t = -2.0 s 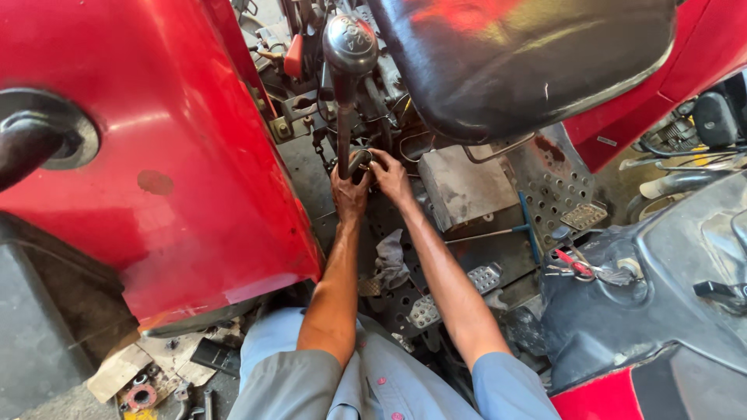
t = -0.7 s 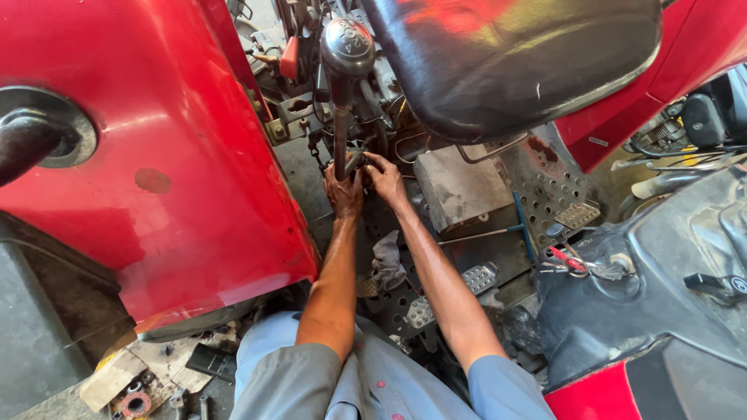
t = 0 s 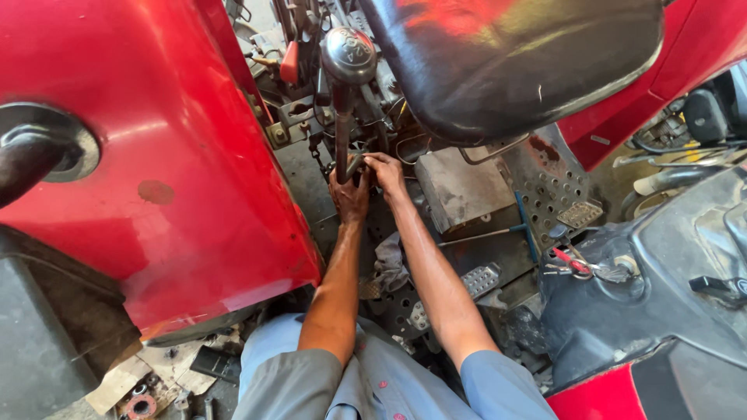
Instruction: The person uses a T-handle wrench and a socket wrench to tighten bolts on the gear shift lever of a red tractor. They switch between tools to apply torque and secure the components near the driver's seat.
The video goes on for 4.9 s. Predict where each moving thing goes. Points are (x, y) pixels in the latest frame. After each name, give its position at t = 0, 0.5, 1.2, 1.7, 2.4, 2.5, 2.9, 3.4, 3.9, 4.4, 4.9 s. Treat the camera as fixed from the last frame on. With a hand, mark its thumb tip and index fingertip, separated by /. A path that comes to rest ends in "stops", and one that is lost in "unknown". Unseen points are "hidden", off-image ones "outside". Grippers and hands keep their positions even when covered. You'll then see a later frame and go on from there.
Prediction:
small metal clamp: (356, 163) (356, 166) (356, 166) (356, 166) (357, 162) (357, 162) (358, 168) (357, 163) (344, 178) (339, 133) (336, 141)
left hand: (367, 170)/(352, 157) (361, 174)/(354, 160) (363, 172)/(354, 160) (365, 173)/(352, 160) (361, 168)/(345, 160) (362, 170)/(348, 160) (352, 169)/(349, 162) (350, 169)/(350, 159) (339, 191)/(331, 169) (319, 135)/(320, 114) (345, 160)/(312, 118)
right hand: (367, 158)/(363, 156) (362, 168)/(363, 159) (362, 167)/(366, 156) (367, 162)/(365, 156) (372, 166)/(364, 151) (371, 162)/(363, 151) (368, 162)/(358, 158) (360, 174)/(360, 148) (354, 166)/(343, 163) (361, 140)/(342, 122) (356, 128)/(351, 130)

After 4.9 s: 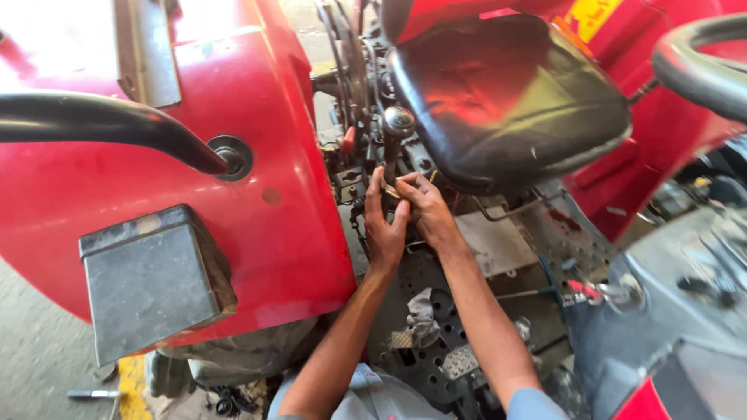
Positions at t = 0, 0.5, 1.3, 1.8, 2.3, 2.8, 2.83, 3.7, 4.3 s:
small metal clamp: (392, 190) (395, 182) (397, 176) hidden hidden hidden hidden (398, 182) (392, 176)
left hand: (400, 202)/(378, 172) (402, 187)/(384, 168) (404, 186)/(387, 167) (406, 187)/(392, 169) (407, 187)/(391, 170) (408, 188)/(390, 170) (407, 188)/(390, 170) (405, 184)/(392, 165) (399, 179)/(392, 164)
right hand: (406, 182)/(402, 184) (413, 174)/(407, 178) (396, 176)/(398, 171) (396, 174)/(397, 173) (390, 172)/(397, 172) (394, 173)/(398, 174) (394, 173)/(397, 173) (396, 193)/(397, 174) (429, 196)/(421, 197)

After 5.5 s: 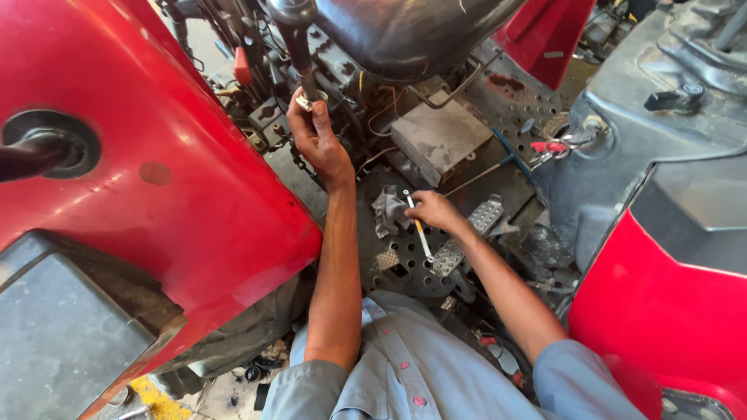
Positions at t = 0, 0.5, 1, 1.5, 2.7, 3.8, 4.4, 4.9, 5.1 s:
silver ring spanner: (418, 226) (406, 174) (369, 77) (365, 64) (354, 126) (370, 160) (363, 181) (329, 88) (319, 95)
left hand: (318, 105)/(306, 89) (321, 103)/(302, 89) (317, 103)/(300, 87) (319, 108)/(301, 94) (308, 114)/(306, 96) (304, 115)/(303, 99) (311, 112)/(308, 96) (317, 114)/(296, 96) (320, 116)/(297, 100)
right hand: (408, 214)/(412, 201) (395, 176)/(386, 166) (347, 104)/(339, 99) (342, 90)/(338, 86) (325, 110)/(314, 104) (358, 124)/(347, 126) (364, 193)/(359, 193) (318, 98)/(320, 98) (302, 104)/(311, 100)

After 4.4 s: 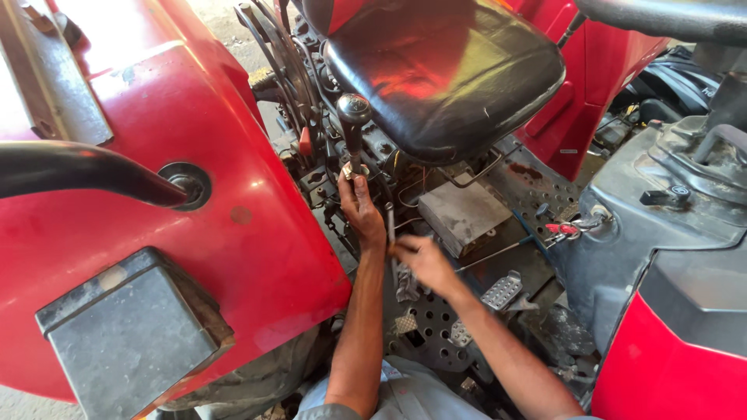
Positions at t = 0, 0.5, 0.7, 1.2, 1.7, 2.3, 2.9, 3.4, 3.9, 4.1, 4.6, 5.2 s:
silver ring spanner: (392, 239) (382, 162) (374, 167) (392, 139) (374, 164) (375, 166) (347, 204) (400, 134) (364, 186) (382, 155) (391, 142) (365, 190)
right hand: (393, 250)/(387, 250) (373, 169)/(373, 169) (360, 173)/(367, 170) (376, 150)/(375, 154) (363, 173)/(367, 169) (363, 175)/(366, 174) (345, 210)/(345, 198) (388, 150)/(384, 158) (358, 187)/(360, 183) (368, 174)/(368, 175) (377, 155)/(374, 157) (358, 196)/(361, 189)

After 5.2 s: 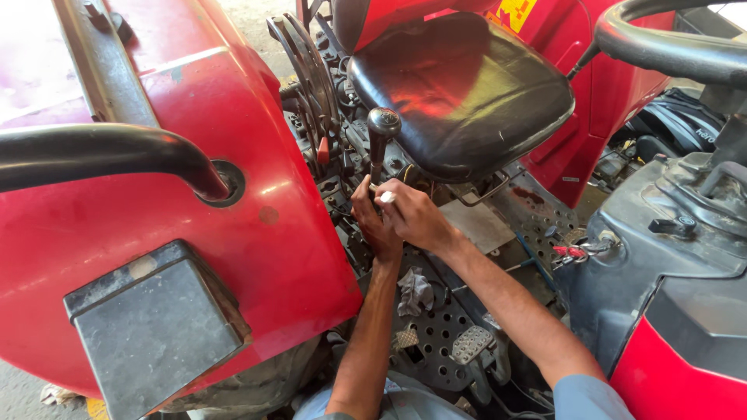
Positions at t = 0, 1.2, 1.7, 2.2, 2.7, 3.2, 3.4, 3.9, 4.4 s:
silver ring spanner: (385, 196) (398, 168) (406, 153) (382, 186) (364, 235) (407, 182) (415, 177) (387, 200) (416, 148)
right hand: (378, 202)/(380, 195) (386, 186)/(386, 185) (397, 158)/(392, 164) (377, 199)/(381, 191) (374, 234)/(370, 222) (391, 191)/(389, 182) (405, 180)/(403, 183) (378, 204)/(381, 199) (412, 138)/(407, 150)

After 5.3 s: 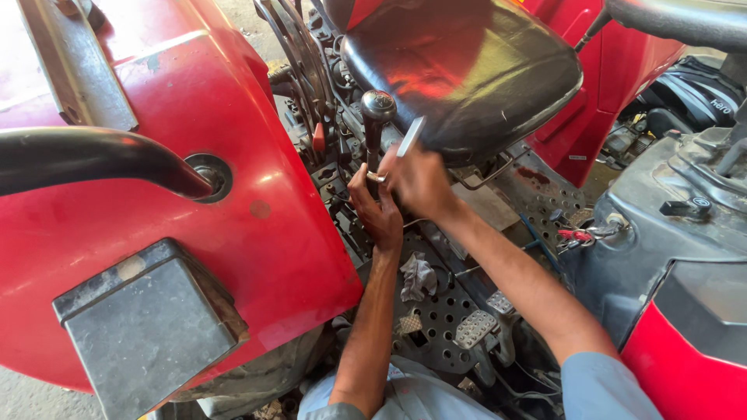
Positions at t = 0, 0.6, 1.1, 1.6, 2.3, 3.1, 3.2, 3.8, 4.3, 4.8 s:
silver ring spanner: (399, 154) (390, 161) (356, 223) (422, 130) (389, 187) (370, 192) (404, 135) (399, 133) (409, 188) (412, 133)
left hand: (384, 180)/(365, 166) (384, 178)/(364, 166) (388, 181)/(367, 166) (383, 178)/(364, 167) (383, 179)/(364, 167) (388, 182)/(365, 168) (384, 181)/(363, 167) (354, 162)/(379, 164) (358, 163)/(382, 171) (359, 164)/(383, 171)
right hand: (388, 171)/(387, 173) (381, 171)/(388, 170) (366, 220)/(364, 212) (410, 139)/(403, 148) (378, 191)/(379, 185) (373, 191)/(374, 184) (388, 154)/(382, 160) (397, 132)/(391, 145) (396, 190)/(395, 184) (403, 150)/(397, 153)

